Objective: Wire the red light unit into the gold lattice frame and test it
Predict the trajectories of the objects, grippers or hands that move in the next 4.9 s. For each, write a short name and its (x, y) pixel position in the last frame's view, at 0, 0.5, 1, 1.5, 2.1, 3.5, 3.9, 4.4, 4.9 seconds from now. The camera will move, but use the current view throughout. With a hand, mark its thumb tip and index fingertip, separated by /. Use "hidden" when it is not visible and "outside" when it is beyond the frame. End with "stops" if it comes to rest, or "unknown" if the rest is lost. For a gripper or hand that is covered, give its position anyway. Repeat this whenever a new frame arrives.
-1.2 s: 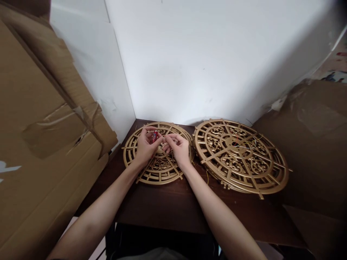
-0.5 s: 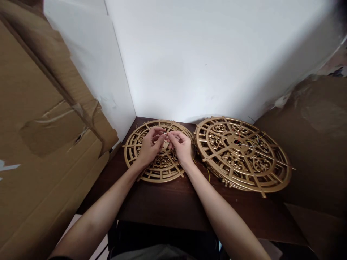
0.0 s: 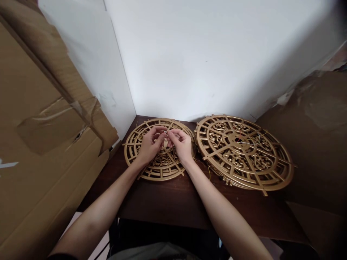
small red light unit: (156, 136) (155, 136) (154, 136) (154, 136) (154, 136) (149, 141) (150, 141) (150, 140) (153, 140)
left hand: (167, 134)/(167, 131) (166, 133)/(165, 132) (166, 132)/(164, 131) (166, 132)/(165, 130) (166, 132)/(164, 130) (148, 128)/(148, 129) (149, 129)/(149, 131) (150, 128)/(149, 132) (157, 126)/(155, 126)
right hand: (168, 133)/(168, 134) (167, 135)/(168, 133) (166, 134)/(167, 133) (167, 134)/(167, 133) (167, 134)/(167, 134) (153, 153)/(155, 156) (155, 154)/(158, 155) (155, 155)/(158, 156) (164, 135)/(166, 137)

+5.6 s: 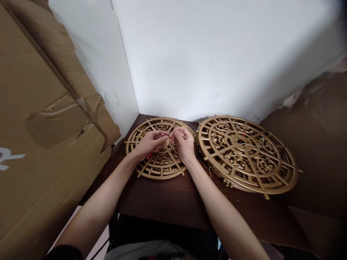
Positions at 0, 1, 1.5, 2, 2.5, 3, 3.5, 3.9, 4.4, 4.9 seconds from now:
small red light unit: (156, 146) (154, 140) (145, 130) (149, 132) (151, 133) (153, 134) hidden hidden hidden hidden
left hand: (171, 138)/(171, 136) (166, 136)/(165, 135) (152, 129)/(153, 126) (153, 130)/(156, 129) (158, 134)/(154, 141) (162, 143)/(156, 146) (159, 132)/(156, 132) (154, 126)/(154, 128) stops

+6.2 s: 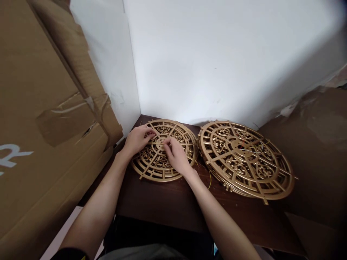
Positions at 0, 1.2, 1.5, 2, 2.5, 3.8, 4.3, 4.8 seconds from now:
small red light unit: hidden hidden (144, 131) (142, 132) (158, 155) (157, 156) (159, 147) (158, 148)
left hand: (154, 135)/(157, 135) (154, 135)/(154, 137) (157, 128)/(158, 128) (147, 121)/(149, 115) (177, 140)/(177, 139) (178, 146)/(176, 149) (174, 137)/(173, 133) (174, 137)/(171, 137)
right hand: (165, 145)/(163, 147) (176, 137)/(176, 135) (177, 137)/(176, 134) (177, 136)/(178, 136) (179, 137)/(180, 135) (184, 133)/(180, 133) (175, 138)/(171, 140) (175, 139)/(170, 140)

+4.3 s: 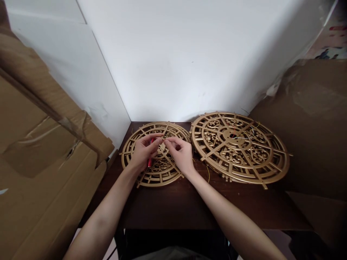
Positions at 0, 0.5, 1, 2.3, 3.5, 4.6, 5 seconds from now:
small red light unit: (151, 153) (151, 154) (151, 146) (148, 144) (154, 144) (158, 144) (160, 141)
left hand: (164, 140)/(164, 136) (164, 140)/(162, 140) (164, 140)/(162, 141) (162, 138)/(161, 137) (164, 141)/(161, 138) (160, 128)/(155, 130) (161, 128)/(160, 131)
right hand: (165, 141)/(163, 144) (165, 142)/(162, 143) (167, 141)/(164, 142) (169, 138)/(168, 140) (166, 141)/(166, 142) (167, 146)/(163, 150) (165, 156)/(169, 164)

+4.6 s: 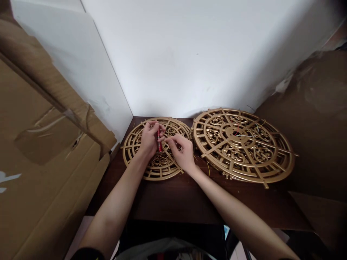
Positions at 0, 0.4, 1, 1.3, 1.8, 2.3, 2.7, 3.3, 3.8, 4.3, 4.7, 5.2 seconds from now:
left hand: (161, 123)/(157, 124) (162, 123)/(161, 125) (161, 124)/(162, 126) (161, 125)/(163, 128) (161, 126)/(164, 129) (161, 126)/(163, 128) (161, 126)/(163, 128) (166, 124)/(164, 126) (163, 125)/(160, 126) (163, 124)/(160, 126) (162, 124)/(159, 126) (159, 123)/(157, 126)
right hand: (168, 140)/(164, 144) (166, 150)/(170, 159) (163, 151)/(168, 159) (164, 150)/(169, 158) (163, 151)/(167, 157) (163, 151)/(168, 158) (163, 151)/(168, 159) (163, 153)/(168, 160) (164, 152)/(166, 158) (163, 152)/(164, 156) (162, 152)/(161, 155) (164, 151)/(165, 159)

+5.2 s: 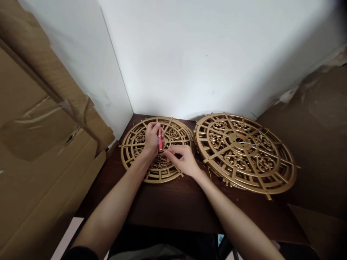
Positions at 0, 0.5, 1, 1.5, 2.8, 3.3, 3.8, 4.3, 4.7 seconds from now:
small red light unit: (160, 140) (162, 141) (159, 139) (161, 140) (149, 124) (152, 137) (148, 134) hidden hidden
left hand: (162, 123)/(158, 126) (160, 124)/(159, 126) (159, 124)/(157, 127) (164, 123)/(162, 124) (155, 124)/(155, 124) (158, 146)/(158, 137) (151, 139)/(155, 134) (151, 136)/(154, 135) (153, 131)/(156, 130)
right hand: (164, 152)/(165, 161) (164, 153)/(164, 158) (167, 150)/(166, 156) (166, 147)/(167, 147) (173, 144)/(170, 144) (171, 146)/(166, 155) (170, 146)/(165, 157) (169, 146)/(165, 158) (170, 146)/(165, 154)

